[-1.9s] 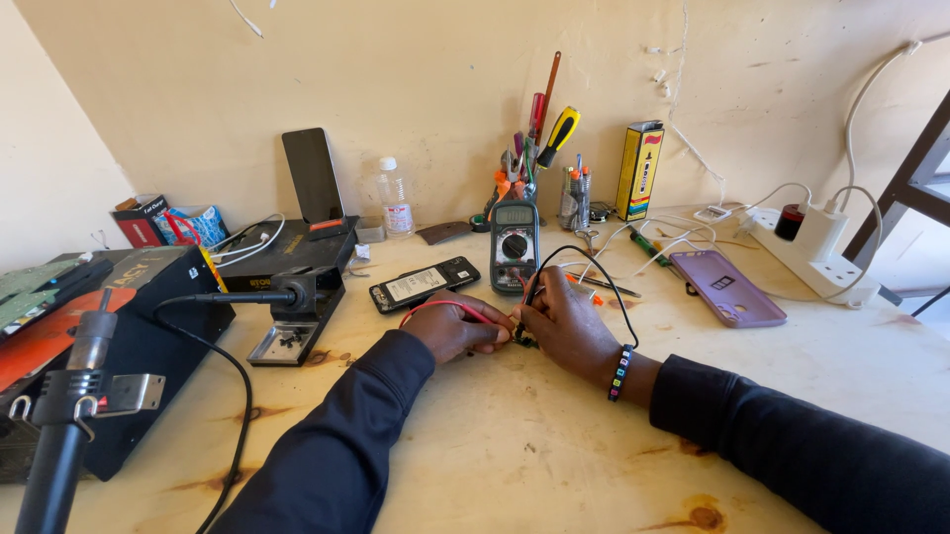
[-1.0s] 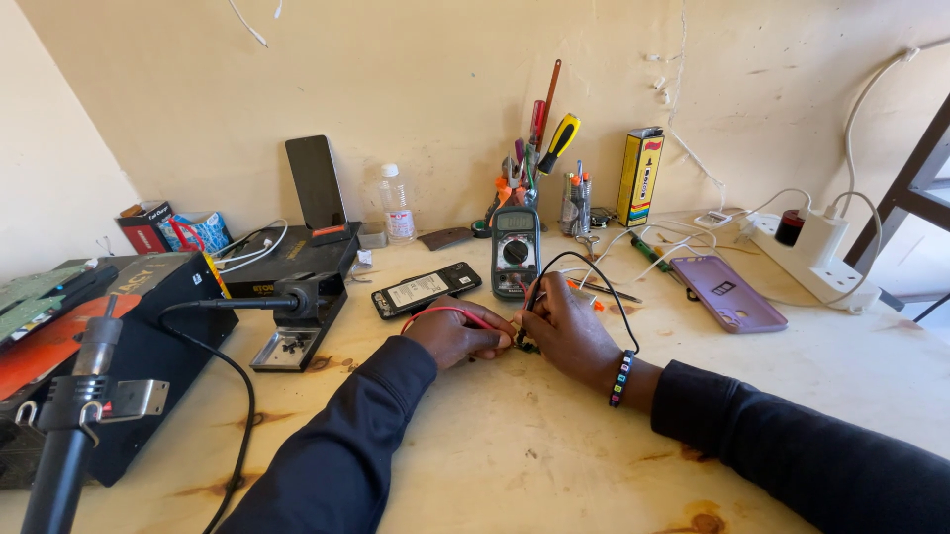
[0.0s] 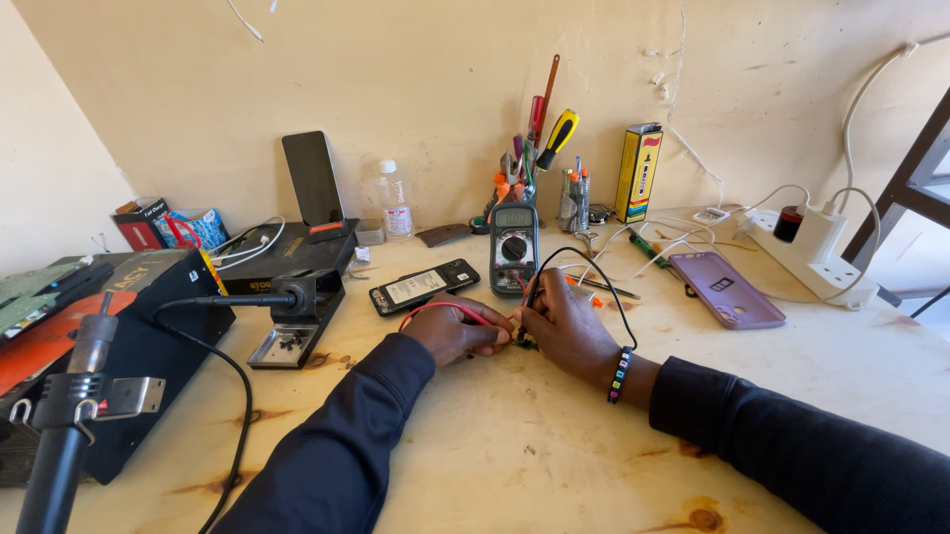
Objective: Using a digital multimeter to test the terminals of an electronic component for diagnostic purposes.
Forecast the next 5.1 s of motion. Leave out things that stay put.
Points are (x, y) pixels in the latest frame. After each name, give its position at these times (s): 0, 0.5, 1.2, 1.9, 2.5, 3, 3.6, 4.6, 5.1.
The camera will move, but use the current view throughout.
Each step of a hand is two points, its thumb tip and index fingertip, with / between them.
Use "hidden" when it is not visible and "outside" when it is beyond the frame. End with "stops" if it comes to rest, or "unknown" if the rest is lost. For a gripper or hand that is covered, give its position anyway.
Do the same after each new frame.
red test probe: (481, 317) (481, 317) (479, 320) (522, 314) (653, 268) (824, 334) (797, 387) stops
black test probe: (527, 303) (529, 302) (528, 304) (558, 330) (643, 251) (811, 329) hidden (845, 352) (845, 352)
left hand: (510, 342)/(511, 327) (512, 342)/(513, 327) (511, 343)/(513, 328) (545, 340)/(516, 379) (509, 279)/(507, 308) (499, 313)/(498, 324) stops
right hand: (523, 306)/(530, 294) (527, 308)/(531, 293) (523, 309)/(529, 295) (523, 286)/(511, 296) (666, 283)/(664, 300) (834, 362)/(817, 362) (616, 317)/(614, 285) (504, 252)/(525, 260) (512, 255)/(547, 240)

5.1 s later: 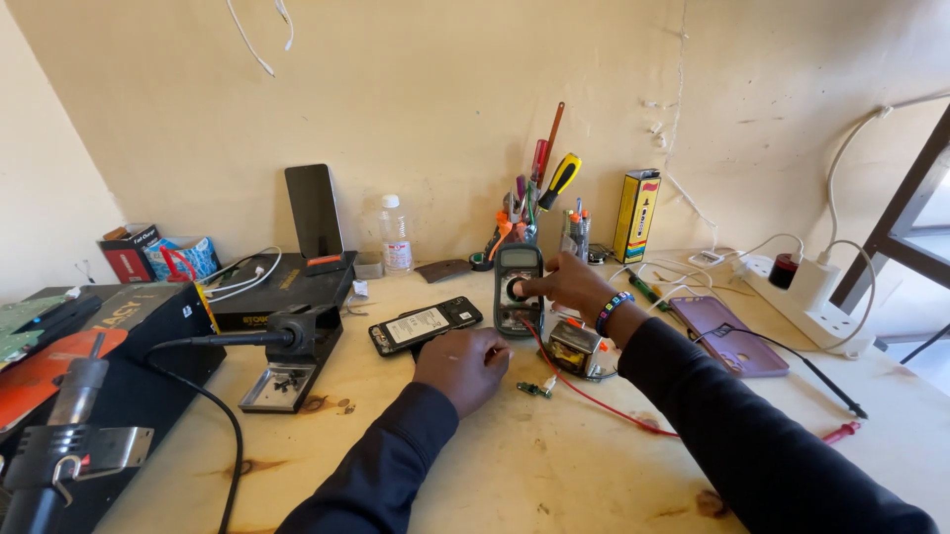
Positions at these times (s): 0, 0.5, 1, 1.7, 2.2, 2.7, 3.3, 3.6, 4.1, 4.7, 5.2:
digital multimeter: (518, 289) (514, 288) (515, 287) (528, 253) (655, 210) (541, 282) (827, 363) outside (949, 447) stops
small metal transformer: (574, 347) (574, 347) (574, 347) (574, 347) (574, 347) (574, 347) (574, 347) (574, 347) (574, 347) (564, 343) (640, 356)
left hand: (506, 350)/(507, 351) (504, 351)/(504, 350) (505, 352)/(505, 351) (507, 352)/(508, 354) (534, 329)/(526, 318) (528, 262)/(522, 289) (836, 327)/(793, 346) outside/(933, 433) (806, 356)/(800, 364) (532, 392)/(523, 375) (530, 378)/(523, 370)
right hand: (517, 288)/(549, 273) (509, 287)/(530, 300) (507, 278)/(540, 286) (528, 235)/(541, 219) (655, 181)/(658, 160) (579, 280)/(575, 275) (486, 442)/(497, 431) (500, 444)/(510, 434) (564, 379)/(563, 368) (558, 369)/(555, 317) (647, 377)/(621, 337)

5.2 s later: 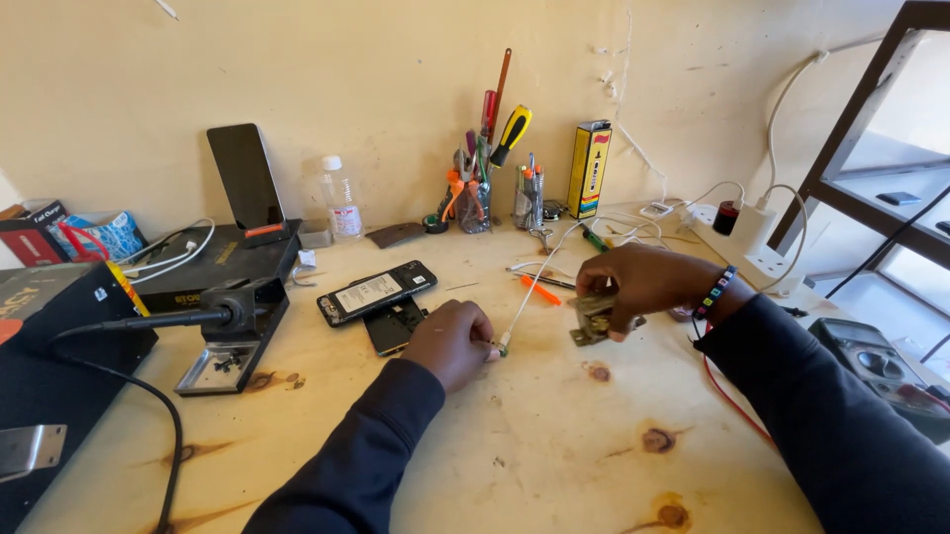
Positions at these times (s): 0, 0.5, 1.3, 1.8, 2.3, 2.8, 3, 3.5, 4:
small green circuit board: (494, 347) (471, 297) (469, 286) (470, 286) (492, 313) (480, 300) stops
small metal transformer: (600, 316) (621, 318) stops
white charging cable: (542, 267) (569, 242) (567, 256) (566, 260) (551, 290) (566, 244) (569, 243) (609, 239) (662, 194)
left hand: (493, 344)/(486, 337) (475, 304)/(472, 281) (475, 304)/(475, 304) (477, 300)/(475, 304) (497, 327)/(494, 318) (483, 313)/(480, 312) (483, 314)/(480, 313) (480, 312)/(476, 310) (486, 316)/(478, 325)
right hand: (607, 335)/(582, 298) (484, 313)/(480, 305) (494, 299)/(490, 304) (491, 311)/(495, 314) (584, 330)/(570, 279) (535, 297)/(533, 295) (534, 296)/(525, 276) (576, 221)/(570, 230) (683, 218)/(686, 230)

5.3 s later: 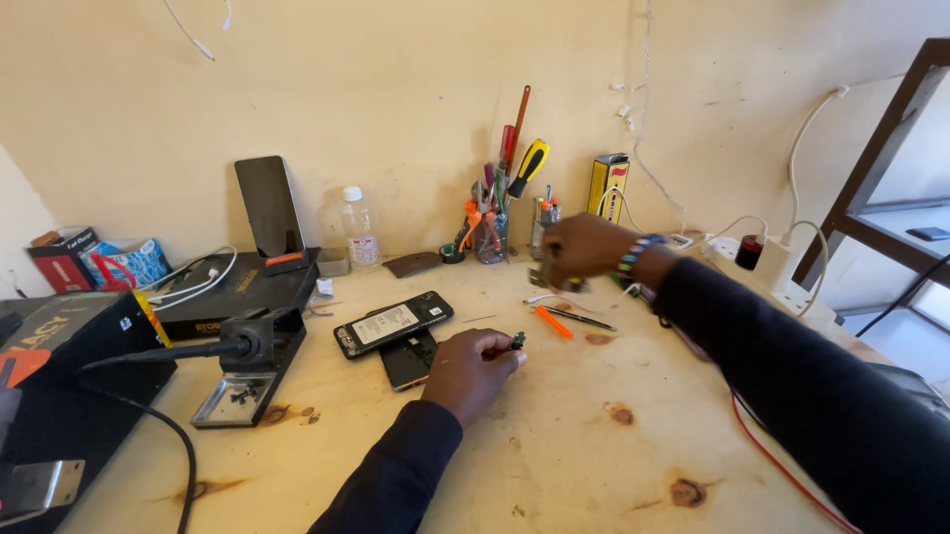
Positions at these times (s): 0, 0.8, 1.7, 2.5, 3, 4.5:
small green circuit board: (517, 341) (490, 315) (501, 320) (498, 318) (492, 331) (498, 332)
small metal transformer: (555, 270) (513, 266) stops
left hand: (518, 353)/(514, 342) (502, 339)/(492, 298) (502, 347)/(502, 295) (503, 342)/(499, 291) (502, 341)/(499, 325) (512, 355)/(502, 309)
right hand: (550, 292)/(544, 266) (505, 334)/(489, 307) (509, 333)/(498, 317) (504, 332)/(496, 330) (507, 330)/(503, 320) (513, 327)/(512, 311)

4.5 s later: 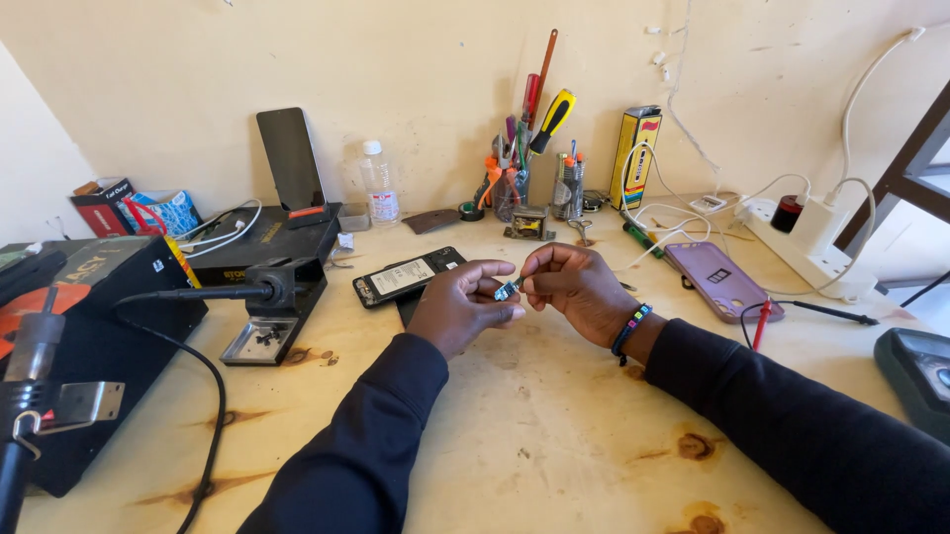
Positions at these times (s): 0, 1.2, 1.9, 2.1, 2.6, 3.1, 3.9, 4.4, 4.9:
small green circuit board: (508, 291) (520, 316) (534, 331) (539, 336) (550, 348) (530, 354) stops
opened black phone with white battery label: (408, 276) (408, 276) (408, 276) (408, 276) (408, 276) (414, 280) (406, 259) (396, 243) (400, 243)
flat black phone panel: (407, 309) (407, 309) (407, 309) (407, 309) (407, 309) (407, 309) (396, 295) (391, 278) (395, 276)
left hand: (520, 313)/(513, 268) (533, 329)/(531, 311) (509, 335)/(499, 330) (509, 339)/(500, 335) (547, 357)/(543, 345) (379, 275)/(370, 267) (377, 275)/(370, 272) (377, 273)/(372, 270) (383, 280)/(391, 275)
right hand: (523, 286)/(523, 270) (533, 293)/(529, 283) (274, 302)/(268, 284) (288, 299)/(296, 292) (480, 254)/(479, 247) (488, 291)/(479, 282) (430, 305)/(436, 300) (422, 281)/(428, 279) (528, 253)/(532, 209)

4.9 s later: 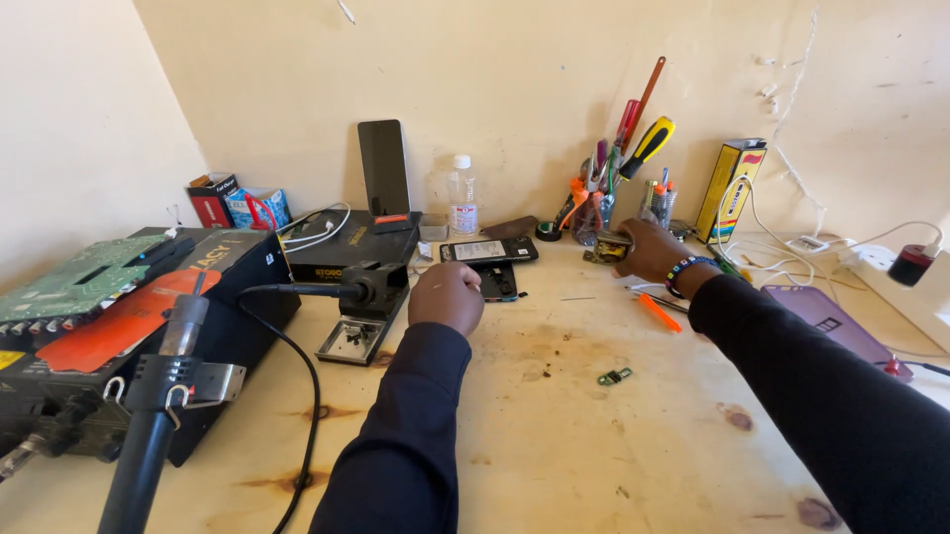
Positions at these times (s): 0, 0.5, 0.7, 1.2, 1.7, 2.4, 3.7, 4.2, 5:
small green circuit board: (615, 377) (615, 377) (615, 377) (615, 377) (615, 377) (606, 377) (570, 366) (567, 362) (566, 359)
small metal transformer: (610, 249) (610, 249) (610, 249) (610, 249) (616, 247) (600, 241) (551, 319) (559, 336) (555, 337)
left hand: (470, 286)/(476, 282) (458, 279)/(467, 276) (463, 280)/(468, 280) (462, 280)/(469, 279) (574, 332)/(585, 329) (601, 373)/(605, 356) (578, 313)/(532, 286) (590, 331)/(536, 297) (578, 340)/(537, 307)
right hand: (608, 273)/(614, 229) (537, 278)/(526, 277) (527, 293)/(520, 290) (512, 269)/(509, 268) (620, 263)/(622, 229) (599, 262)/(611, 233) (584, 363)/(579, 354) stops

